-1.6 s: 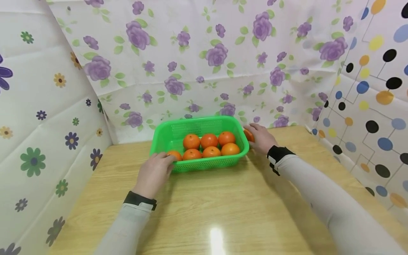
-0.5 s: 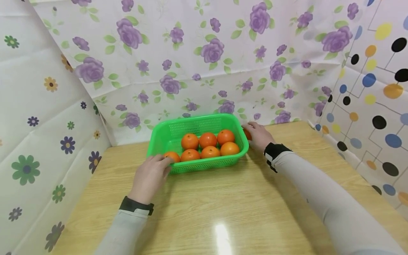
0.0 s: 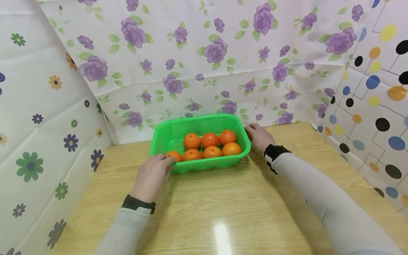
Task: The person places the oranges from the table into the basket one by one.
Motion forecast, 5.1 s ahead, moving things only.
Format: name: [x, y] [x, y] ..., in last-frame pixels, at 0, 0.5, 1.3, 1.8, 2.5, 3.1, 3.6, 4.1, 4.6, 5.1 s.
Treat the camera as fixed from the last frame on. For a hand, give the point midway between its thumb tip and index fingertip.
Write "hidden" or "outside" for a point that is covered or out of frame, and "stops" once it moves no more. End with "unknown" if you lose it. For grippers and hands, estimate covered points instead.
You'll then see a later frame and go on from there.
orange: [251, 135] [250, 136] [252, 135] [255, 135] [253, 132] [233, 134] [218, 138] [201, 139] [184, 141] [178, 141]
right hand: [240, 134] [242, 133] [242, 136] [248, 135] [245, 133] [227, 136] [211, 139] [194, 140] [178, 142] [172, 142]

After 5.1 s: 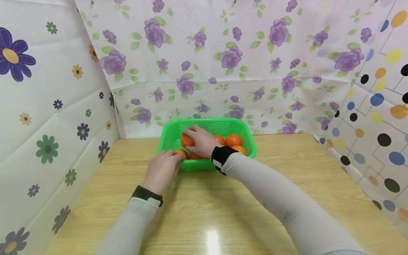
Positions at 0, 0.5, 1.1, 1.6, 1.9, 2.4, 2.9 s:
orange: [188, 140] [186, 140] [181, 138] [179, 139] stops

